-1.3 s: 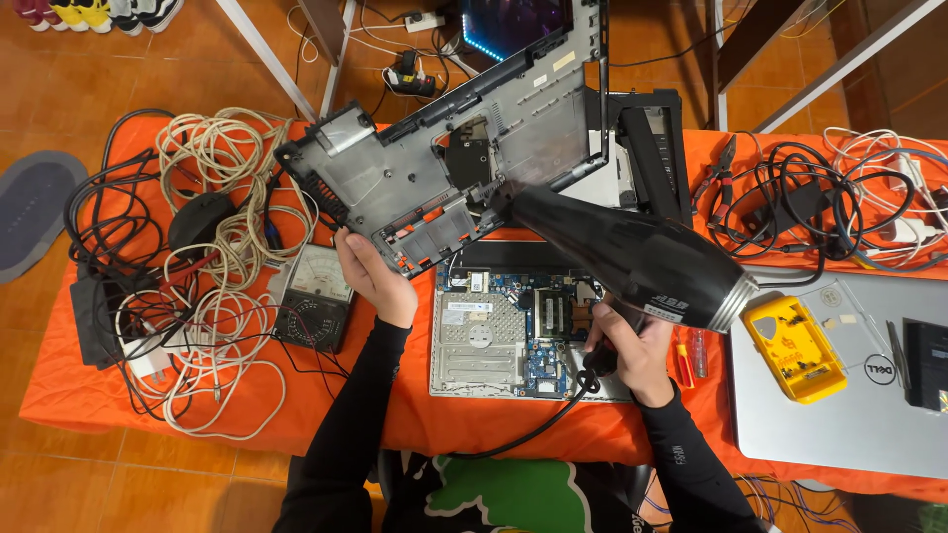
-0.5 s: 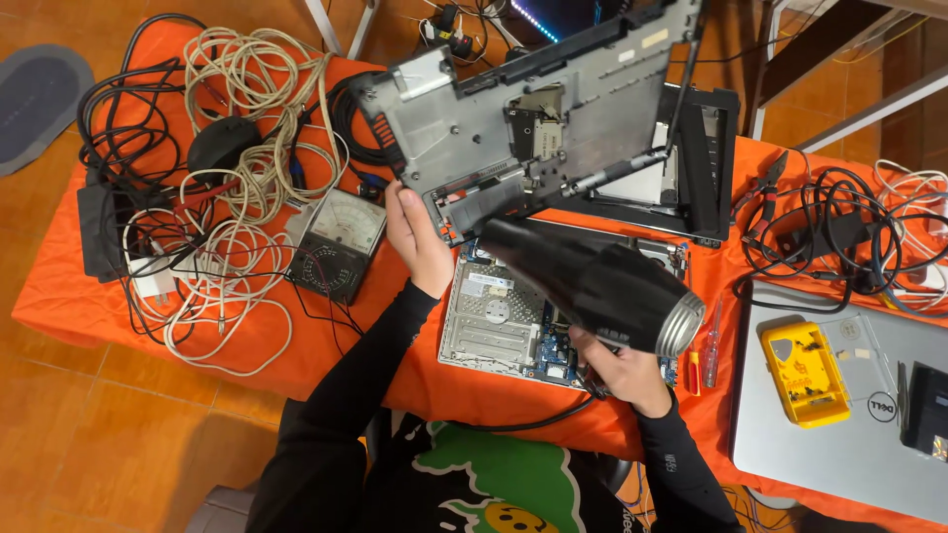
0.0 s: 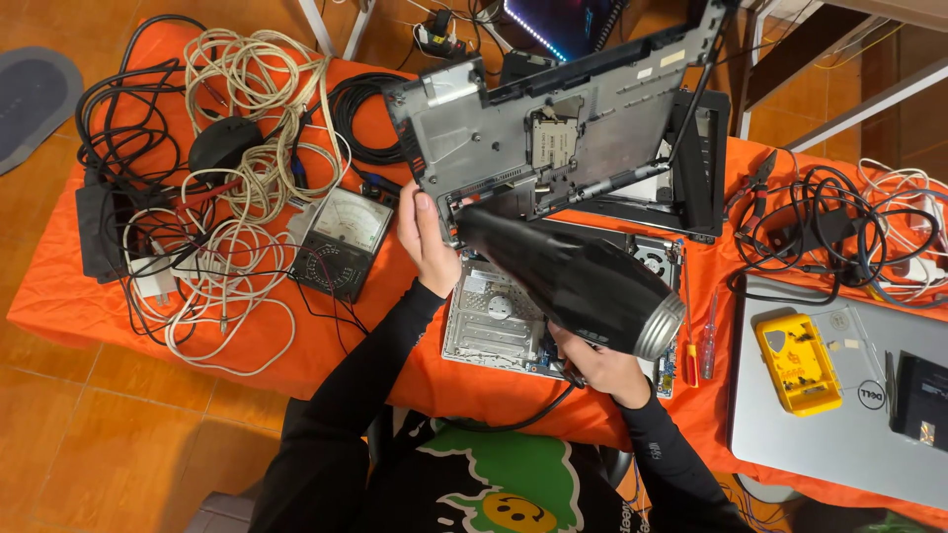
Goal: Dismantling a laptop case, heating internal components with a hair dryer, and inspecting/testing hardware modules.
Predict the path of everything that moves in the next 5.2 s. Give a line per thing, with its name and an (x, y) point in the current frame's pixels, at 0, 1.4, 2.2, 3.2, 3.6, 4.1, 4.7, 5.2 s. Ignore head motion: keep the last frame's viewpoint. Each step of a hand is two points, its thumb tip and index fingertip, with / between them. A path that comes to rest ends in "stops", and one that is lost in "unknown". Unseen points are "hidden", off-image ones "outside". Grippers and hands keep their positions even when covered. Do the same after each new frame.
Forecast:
gray and black laptop bottom case: (542, 133) (530, 131) (544, 123) (522, 111) (509, 106) (461, 89) (498, 105) (529, 130)
black hair dryer: (581, 284) (698, 226) (671, 231) (606, 256) (572, 275) (600, 245) (659, 236) (702, 239)
left hand: (419, 197)/(433, 180) (424, 198)/(432, 180) (431, 201)/(438, 182) (409, 189)/(422, 177) (400, 186)/(413, 174) (365, 184)/(370, 157) (386, 190)/(401, 171) (411, 197)/(419, 181)
right hand: (565, 340)/(547, 324) (627, 270)/(620, 275) (615, 281)/(608, 272) (566, 312)/(556, 308) (560, 330)/(542, 315) (572, 304)/(570, 295) (611, 291)/(611, 289) (632, 282)/(627, 280)

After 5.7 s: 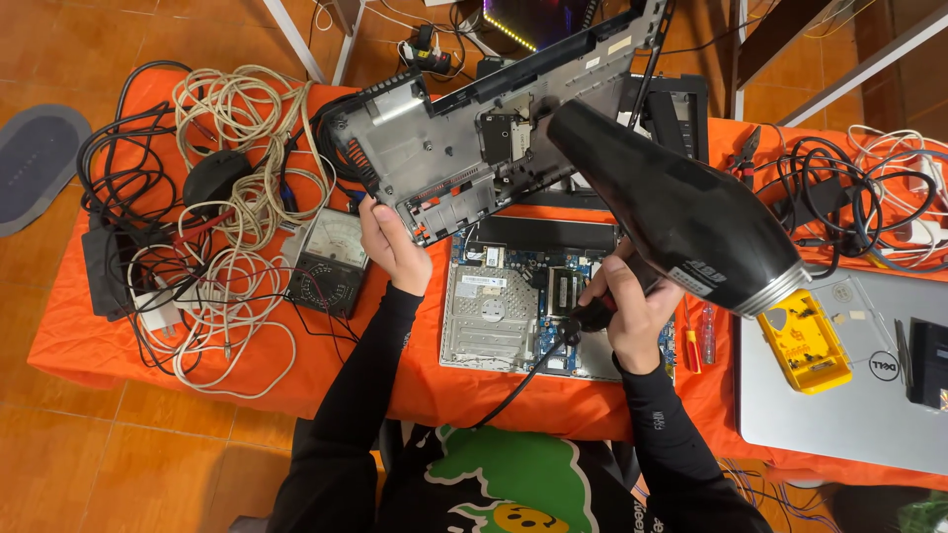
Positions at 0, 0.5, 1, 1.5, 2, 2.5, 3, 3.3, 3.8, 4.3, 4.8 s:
gray and black laptop bottom case: (492, 130) (468, 117) (442, 107) (438, 102) (442, 99) (440, 97) (436, 92) (437, 93) (444, 109) (491, 137) (499, 142)
black hair dryer: (684, 213) (653, 212) (626, 208) (614, 215) (622, 213) (621, 214) (614, 216) (607, 218) (649, 206) (726, 209) (750, 214)
left hand: (379, 209)/(390, 195) (363, 207)/(381, 201) (345, 201)/(351, 176) (340, 199)/(342, 172) (343, 197)/(348, 172) (343, 197)/(345, 170) (336, 197)/(338, 171) (339, 196)/(353, 176) (343, 199)/(347, 171) (369, 200)/(386, 207) (373, 205)/(386, 205)
right hand: (613, 263)/(616, 234) (598, 265)/(600, 257) (584, 266)/(586, 272) (576, 271)/(579, 269) (581, 268)/(582, 265) (583, 269)/(584, 263) (578, 274)/(584, 264) (573, 276)/(575, 270) (605, 258)/(603, 259) (650, 254)/(658, 232) (668, 255)/(680, 230)

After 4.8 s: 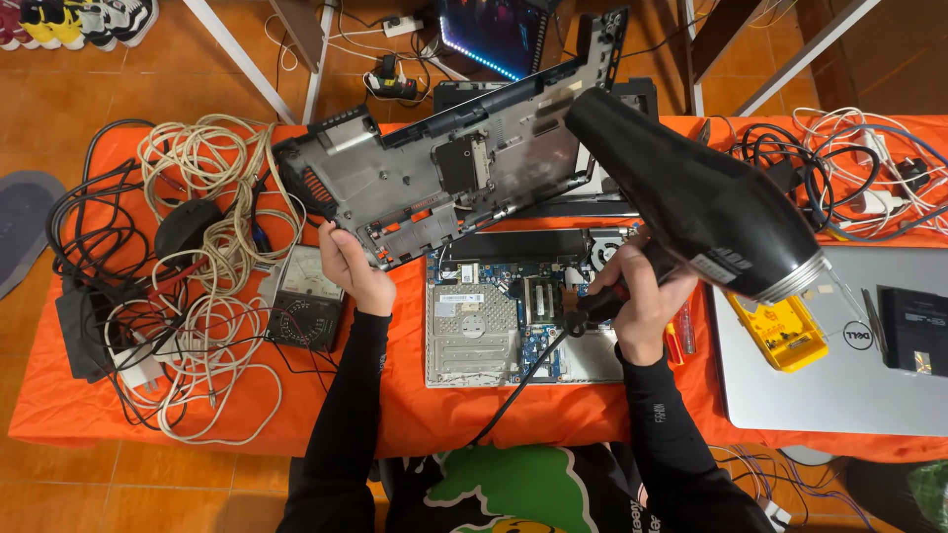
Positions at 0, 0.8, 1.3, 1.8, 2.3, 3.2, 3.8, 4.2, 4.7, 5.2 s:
gray and black laptop bottom case: (456, 157) (462, 161) (457, 159) (459, 161) (437, 152) (402, 135) (410, 135) (440, 145) (464, 159) (467, 151)
black hair dryer: (702, 204) (729, 196) (729, 194) (727, 193) (695, 190) (602, 219) (528, 269) (550, 268) (525, 291) (538, 253)
left hand: (337, 233)/(352, 231) (342, 234)/(355, 235) (339, 236)/(353, 230) (341, 236)/(355, 236) (327, 234)/(344, 228) (302, 233)/(310, 206) (316, 238)/(332, 220) (335, 238)/(348, 215) (356, 242)/(366, 220) (359, 240)/(367, 220)
right hand: (630, 252)/(639, 226) (651, 244)/(647, 240) (646, 241)/(638, 251) (648, 243)/(646, 234) (628, 243)/(635, 226) (572, 282)/(569, 281) (518, 327)/(519, 321) (523, 321)/(520, 322) (514, 337)/(495, 326) (503, 314)/(493, 308)

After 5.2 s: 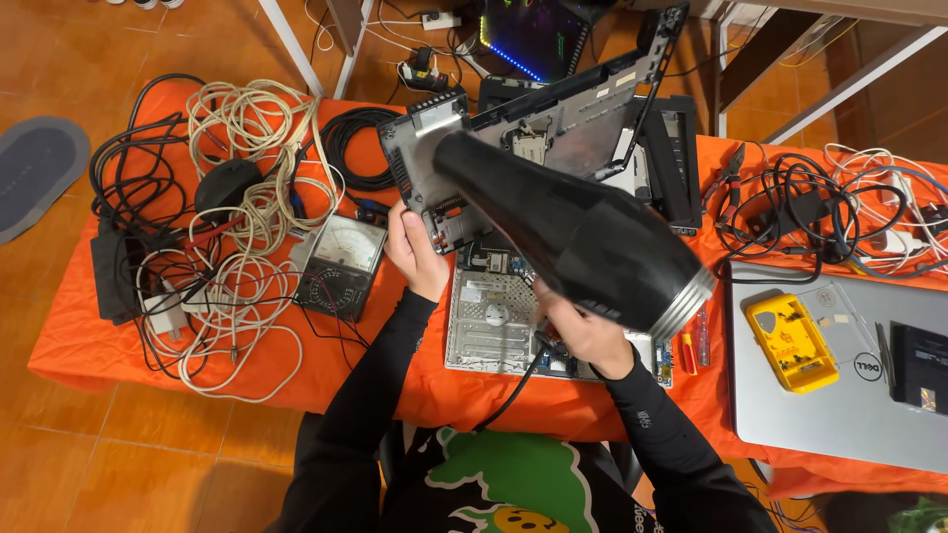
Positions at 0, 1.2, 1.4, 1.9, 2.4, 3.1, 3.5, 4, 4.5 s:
gray and black laptop bottom case: (521, 139) (493, 141) (491, 142) (494, 153) (457, 146) (426, 136) (433, 122) (439, 115) (463, 125)
black hair dryer: (585, 243) (722, 189) (751, 183) (759, 181) (753, 191) (722, 190) (698, 191) (602, 215) (601, 222)
left hand: (408, 214)/(415, 196) (392, 219)/(397, 203) (389, 218)/(402, 223) (385, 223)/(399, 223) (364, 205)/(379, 189) (349, 202)/(354, 173) (341, 206)/(341, 176) (340, 206)/(347, 181) (359, 210)/(373, 197)
right hand: (542, 300)/(533, 292) (653, 241)/(656, 230) (683, 234)/(686, 217) (686, 232)/(692, 214) (668, 231)/(680, 216) (651, 235)/(668, 218) (638, 245)/(642, 238) (572, 277)/(572, 268) (564, 280)/(566, 280)

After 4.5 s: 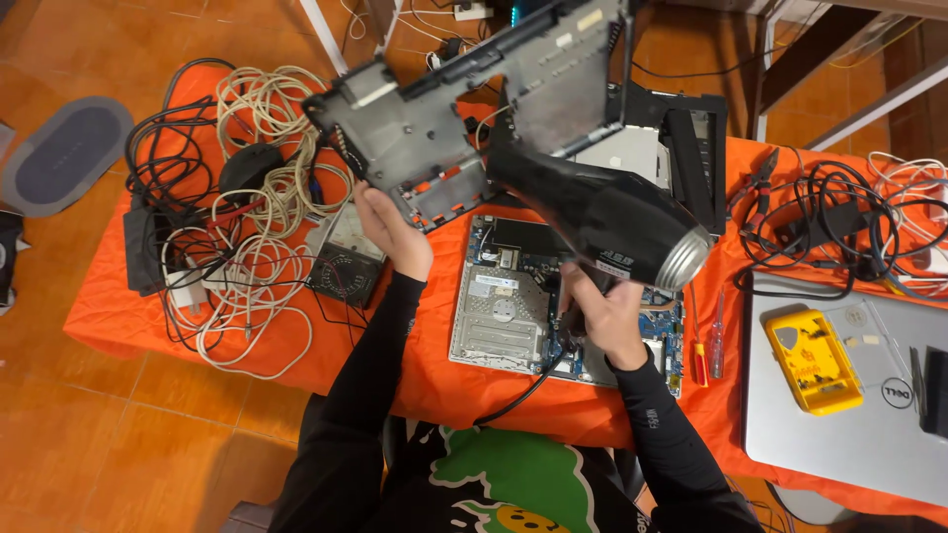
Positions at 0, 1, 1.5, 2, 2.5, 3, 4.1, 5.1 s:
gray and black laptop bottom case: (474, 113) (509, 124) (514, 127) (528, 132) (544, 141) (569, 144) (471, 102) (495, 105)
black hair dryer: (607, 215) (653, 213) (648, 213) (614, 225) (607, 248) (613, 258) (531, 268) (621, 216)
left hand: (369, 194)/(384, 182) (399, 198)/(412, 195) (403, 198)/(414, 192) (410, 202)/(421, 198) (420, 203)/(430, 194) (434, 206)/(441, 195) (364, 185)/(378, 161) (380, 189)/(395, 178)
right hand: (567, 271)/(569, 271) (593, 266)/(589, 264) (591, 262)/(586, 261) (573, 274)/(567, 279) (563, 292)/(553, 270) (559, 290)/(550, 285) (535, 322)/(530, 293) (579, 268)/(578, 272)

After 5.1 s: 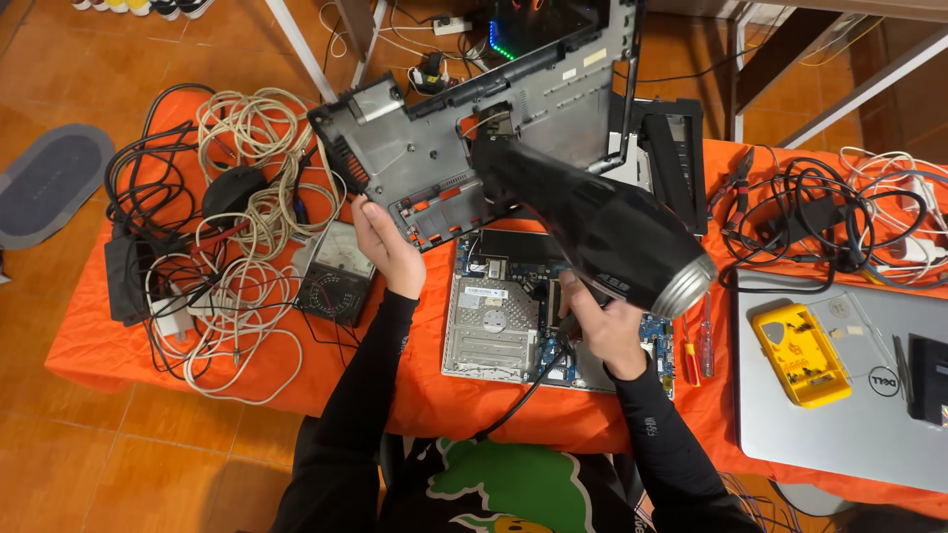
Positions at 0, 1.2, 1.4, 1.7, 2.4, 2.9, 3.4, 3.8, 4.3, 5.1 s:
gray and black laptop bottom case: (480, 126) (490, 158) (461, 141) (423, 124) (284, 93) (364, 90) (445, 125) (525, 161) (524, 151) (520, 177)
black hair dryer: (604, 230) (735, 197) (720, 195) (654, 189) (471, 63) (425, 91) (382, 117) (349, 137) stops
left hand: (369, 208)/(383, 198) (380, 218)/(386, 202) (357, 219)/(368, 208) (334, 220)/(343, 196) (306, 219)/(303, 197) (302, 216)/(305, 197) (341, 195)/(361, 181) (384, 193)/(414, 179) (467, 270)/(484, 206) (458, 267)/(478, 227)
right hand: (567, 281)/(566, 285) (659, 243)/(661, 233) (645, 244)/(651, 233) (610, 246)/(612, 237) (481, 108)/(479, 119) (415, 146)/(418, 156) (572, 178)/(563, 161) (630, 217)/(620, 207) (607, 250)/(595, 246) (593, 266)/(590, 240)

